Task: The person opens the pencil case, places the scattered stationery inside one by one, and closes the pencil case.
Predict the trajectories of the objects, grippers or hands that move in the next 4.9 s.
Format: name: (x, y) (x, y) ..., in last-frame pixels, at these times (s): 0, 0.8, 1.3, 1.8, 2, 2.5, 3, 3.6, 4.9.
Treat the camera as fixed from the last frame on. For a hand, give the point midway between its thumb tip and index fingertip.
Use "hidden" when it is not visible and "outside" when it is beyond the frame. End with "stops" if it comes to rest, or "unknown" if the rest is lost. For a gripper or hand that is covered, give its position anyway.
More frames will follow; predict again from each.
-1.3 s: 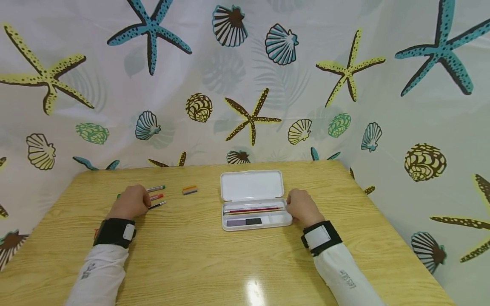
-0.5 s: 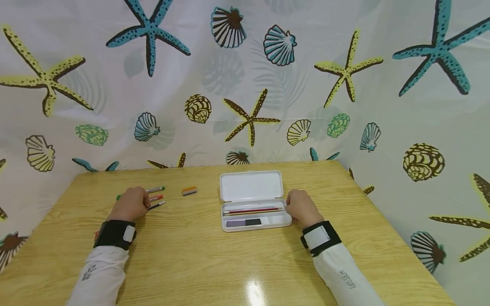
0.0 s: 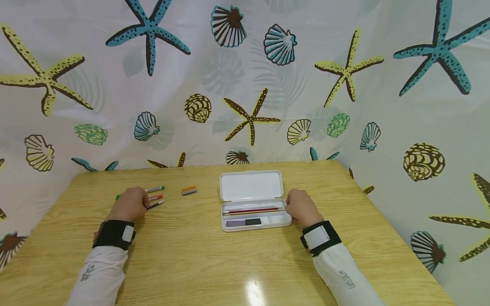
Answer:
dark blue pencil: (148, 208) (164, 190) (186, 182) (213, 189) (220, 192) (243, 188) (258, 199) (264, 201) (266, 206)
left hand: (154, 206) (170, 190) (195, 182) (223, 189) (229, 192) (250, 188) (260, 198) (268, 198) (268, 203)

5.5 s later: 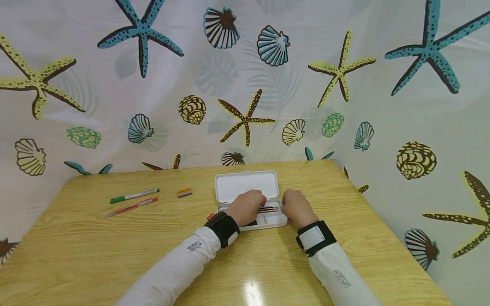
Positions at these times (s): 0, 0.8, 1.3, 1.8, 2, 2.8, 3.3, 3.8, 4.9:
dark blue pencil: (260, 207) (248, 208) stops
left hand: (262, 205) (258, 196) (247, 187) (229, 178) (223, 176) (173, 153) (138, 154) (137, 171) (149, 199)

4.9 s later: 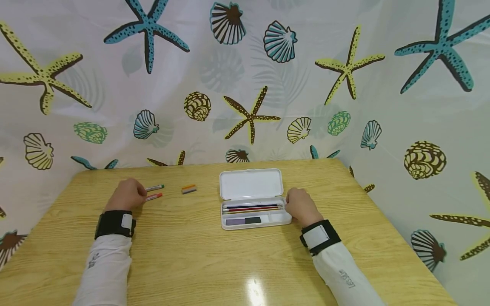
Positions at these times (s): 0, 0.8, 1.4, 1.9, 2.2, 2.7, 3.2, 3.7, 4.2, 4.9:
red pen: (148, 199) (147, 198) (148, 198) (152, 190) (162, 183) (179, 175) (206, 180) (235, 193) (244, 197) (262, 195)
left hand: (154, 195) (152, 197) (153, 198) (158, 189) (171, 183) (188, 174) (217, 179) (239, 194) (247, 197) (261, 195)

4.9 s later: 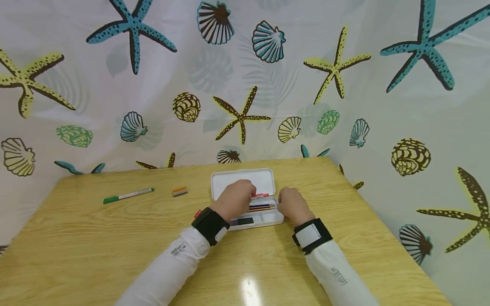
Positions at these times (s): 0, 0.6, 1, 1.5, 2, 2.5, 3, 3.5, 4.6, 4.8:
red pen: (253, 196) (259, 200) (259, 203) (246, 205) stops
left hand: (252, 196) (256, 199) (257, 201) (255, 198) (255, 190) (236, 183) (207, 172) (172, 167) (145, 185) (145, 188)

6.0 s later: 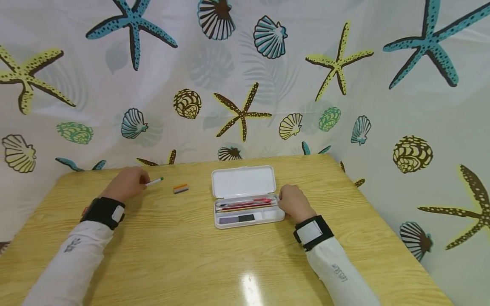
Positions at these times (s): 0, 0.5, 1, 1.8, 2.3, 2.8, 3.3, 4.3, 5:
green and white pen: (145, 184) (175, 176) (204, 180) (250, 189) (260, 198) (261, 206) (262, 205) (249, 207) (249, 207)
left hand: (155, 184) (184, 177) (211, 180) (249, 188) (257, 200) (260, 202) (263, 202) (250, 180) (209, 173)

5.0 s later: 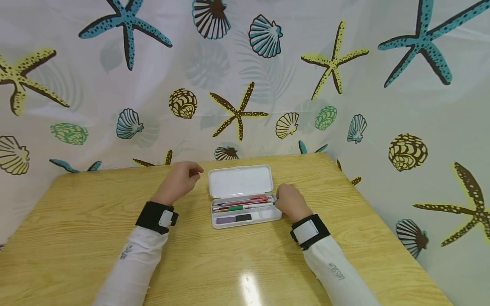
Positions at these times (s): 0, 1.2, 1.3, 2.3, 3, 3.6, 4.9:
orange and blue eraser: hidden (182, 187) (182, 187) (182, 187) (203, 175) (242, 188) hidden
left hand: (205, 173) (188, 186) (187, 186) (191, 188) (213, 177) (251, 190) (272, 208)

